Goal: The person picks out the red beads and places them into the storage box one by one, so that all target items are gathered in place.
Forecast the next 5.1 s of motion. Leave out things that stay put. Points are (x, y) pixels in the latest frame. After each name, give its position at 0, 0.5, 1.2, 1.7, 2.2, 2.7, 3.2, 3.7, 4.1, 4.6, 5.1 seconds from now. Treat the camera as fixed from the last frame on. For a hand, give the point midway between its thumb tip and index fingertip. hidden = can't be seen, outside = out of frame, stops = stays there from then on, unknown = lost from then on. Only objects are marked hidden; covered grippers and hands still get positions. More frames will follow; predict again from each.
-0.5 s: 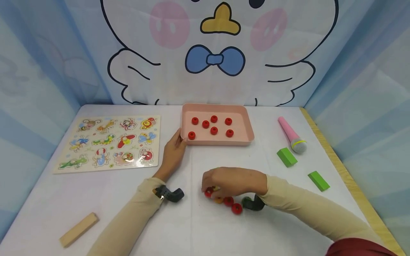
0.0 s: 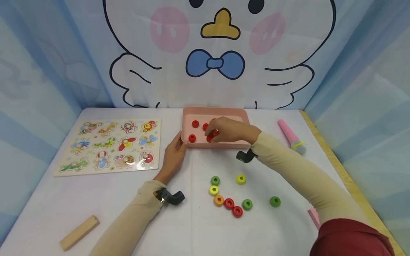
red bead: (229, 203) (229, 203) (229, 203) (229, 203) (228, 203) (229, 198) (238, 146) (235, 126) stops
right hand: (209, 141) (204, 136) (216, 140) (227, 189) (228, 205) (229, 201) (237, 148) (234, 127) (234, 130) (236, 129) (232, 176)

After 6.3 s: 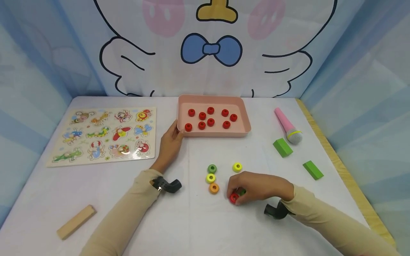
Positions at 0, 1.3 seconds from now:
red bead: (234, 198) (218, 119)
right hand: (233, 201) (216, 119)

